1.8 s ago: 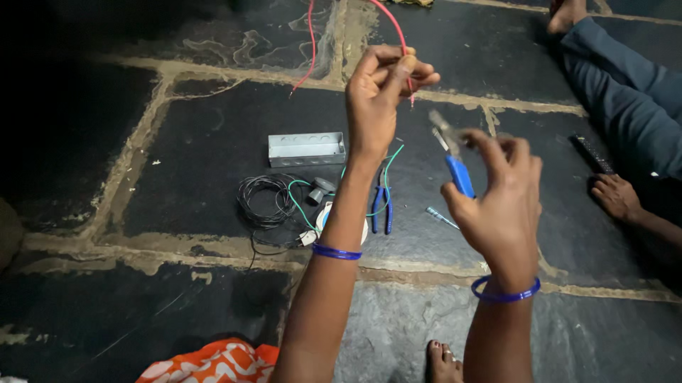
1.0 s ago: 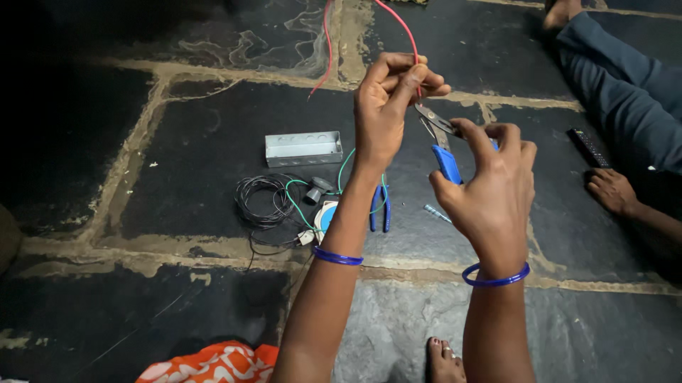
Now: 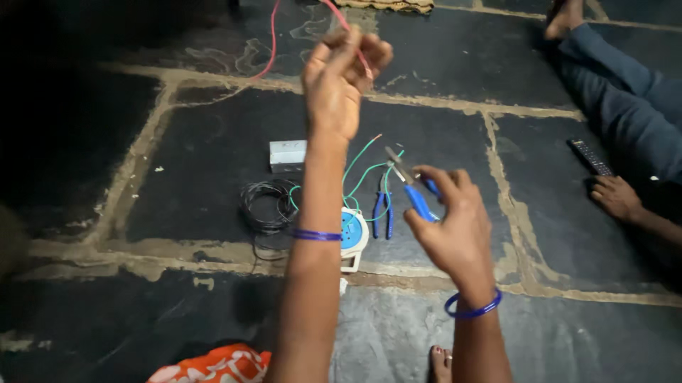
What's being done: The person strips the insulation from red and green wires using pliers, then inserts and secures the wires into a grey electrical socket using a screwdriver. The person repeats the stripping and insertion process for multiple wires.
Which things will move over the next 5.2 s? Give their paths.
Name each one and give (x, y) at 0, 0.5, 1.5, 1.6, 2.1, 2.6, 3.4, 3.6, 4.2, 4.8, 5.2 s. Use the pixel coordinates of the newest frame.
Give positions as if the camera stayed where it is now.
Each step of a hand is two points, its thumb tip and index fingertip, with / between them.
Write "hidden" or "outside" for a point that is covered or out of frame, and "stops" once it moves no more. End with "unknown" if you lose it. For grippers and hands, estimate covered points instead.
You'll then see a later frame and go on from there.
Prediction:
red wire: (332, 9) (376, 20) (394, 91) (389, 106) (418, 205) (493, 146) (502, 176) (497, 207) (507, 202) (452, 156) (449, 165)
blue-handled wire stripper: (413, 185) (429, 154) (415, 241) stops
left hand: (348, 36)/(352, 36) (389, 55)/(397, 52) (404, 109)/(409, 106) (403, 114)/(407, 113) (428, 131)/(435, 139) (417, 119)/(421, 114) (420, 117)/(418, 121) (415, 113)/(414, 121) (414, 117)/(417, 117) (382, 123)/(383, 127) (370, 120)/(378, 124)
right hand: (408, 212)/(418, 170) (420, 178)/(442, 148) (425, 142)/(435, 131) (420, 138)/(432, 123) (443, 128)/(441, 124) (425, 126)/(421, 125) (417, 128)/(420, 134) (414, 128)/(415, 133) (422, 128)/(418, 131) (393, 135)/(390, 134) (389, 135)/(386, 134)

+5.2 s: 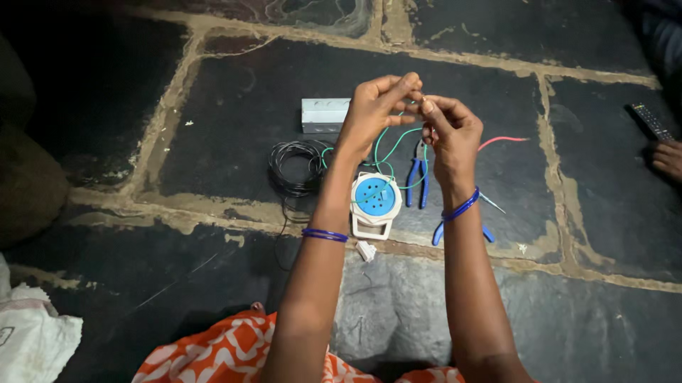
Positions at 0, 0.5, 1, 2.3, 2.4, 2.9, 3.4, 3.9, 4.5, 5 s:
red wire: (494, 139) (500, 141) (507, 137) (433, 146) (447, 146) (432, 106) (444, 103) stops
round grey socket: hidden hidden hidden (361, 142) (370, 124) (410, 91) (430, 86) (439, 83) (444, 83) (445, 81)
left hand: (407, 84)/(415, 90) (416, 90)/(417, 91) (417, 68)/(420, 69) (364, 156)/(353, 144) (376, 141)/(361, 123) (410, 107)/(400, 83) (424, 104)/(416, 77) (427, 104)/(424, 74) (430, 102)/(434, 70) (427, 101)/(435, 66)
right hand: (427, 102)/(424, 101) (423, 104)/(420, 102) (433, 97)/(432, 95) (442, 106)/(440, 102) (442, 103)/(442, 100) (440, 107)/(446, 108) (449, 106)/(455, 104) (454, 102)/(459, 100) (453, 101)/(458, 97) (448, 100)/(456, 98)

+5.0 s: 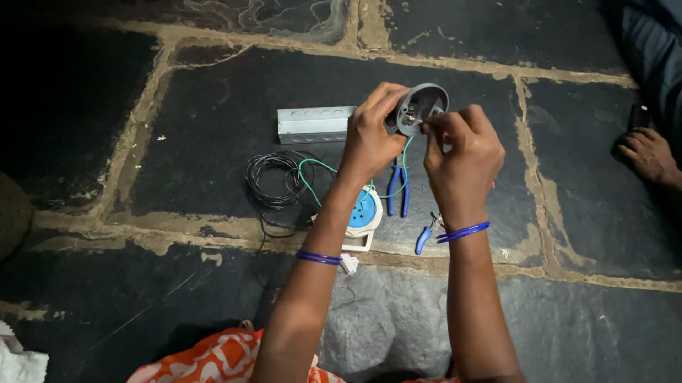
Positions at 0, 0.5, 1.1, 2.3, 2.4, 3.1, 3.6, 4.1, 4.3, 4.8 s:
red wire: (421, 123) (417, 122) (418, 120) (446, 126) (445, 129) (433, 144) (442, 146) hidden hidden hidden
round grey socket: (422, 107) (423, 108) (427, 107) (382, 110) (379, 116) (376, 133) (387, 131) (406, 124) stops
left hand: (406, 124)/(413, 91) (404, 127)/(414, 91) (406, 125)/(418, 91) (392, 132)/(372, 85) (390, 136)/(369, 90) (386, 154)/(368, 114) (392, 147)/(381, 109) (407, 137)/(399, 100) (407, 136)/(401, 97) (404, 141)/(404, 95)
right hand: (427, 125)/(434, 124) (424, 126)/(429, 126) (426, 123)/(434, 117) (506, 112)/(502, 113) (500, 122)/(497, 127) (435, 177)/(437, 175) (467, 147)/(462, 149) (410, 137)/(413, 124) (409, 138)/(411, 124) (418, 132)/(416, 125)

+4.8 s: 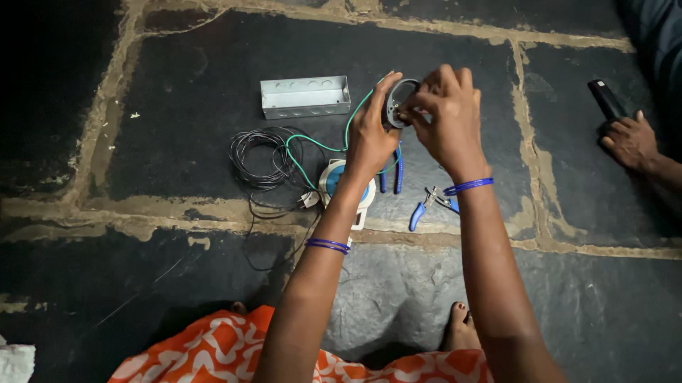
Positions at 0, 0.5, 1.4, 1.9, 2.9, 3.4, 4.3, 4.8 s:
red wire: hidden hidden hidden hidden (462, 106) (468, 114) (476, 115) (466, 114)
clear tester screwdriver: (456, 176) (456, 176) (456, 176) (456, 176) (456, 176) (501, 134) (490, 68) (464, 74)
left hand: (395, 124)/(395, 75) (393, 124)/(394, 73) (398, 120)/(397, 71) (395, 120)/(397, 69) (404, 118)/(384, 73) (407, 124)/(390, 80) (415, 120)/(401, 77) (418, 119)/(403, 75)
right hand: (410, 115)/(408, 107) (406, 118)/(406, 110) (407, 113)/(409, 104) (403, 111)/(413, 107) (471, 146)/(474, 138) (518, 120)/(520, 118) (495, 65)/(532, 44) (467, 73)/(501, 44)

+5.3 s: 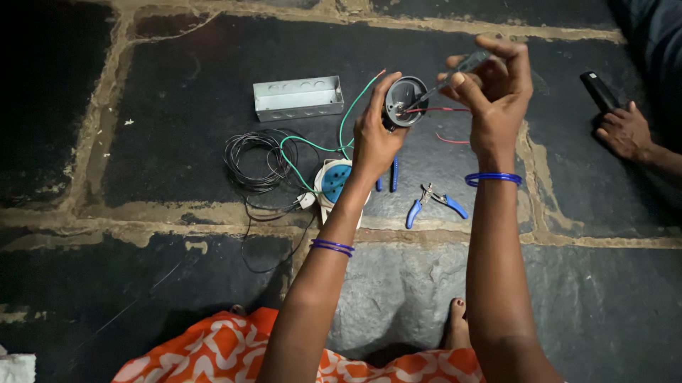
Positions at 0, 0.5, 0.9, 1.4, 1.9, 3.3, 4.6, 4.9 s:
right hand: (455, 74)/(482, 43) (454, 75)/(480, 42) (451, 76)/(476, 43) (441, 76)/(461, 40) (448, 66)/(454, 41) (454, 60)/(454, 41) stops

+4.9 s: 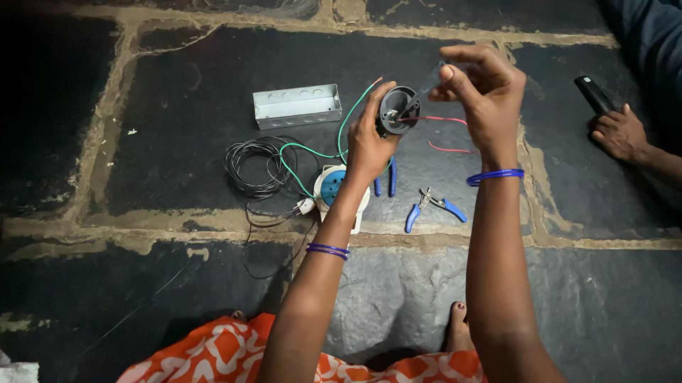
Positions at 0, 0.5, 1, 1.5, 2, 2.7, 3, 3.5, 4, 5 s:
clear tester screwdriver: (426, 86) (430, 83) (437, 83) (436, 85) (436, 85) (430, 89) (425, 88) (428, 86) (429, 89) (441, 87)
right hand: (443, 67)/(444, 54) (445, 70)/(450, 48) (465, 66)/(467, 44) (463, 68)/(463, 47) (459, 68)/(458, 49) (440, 78)/(458, 64) (432, 76)/(436, 54) (452, 74)/(449, 52) (437, 75)/(450, 64) (463, 66)/(467, 55)

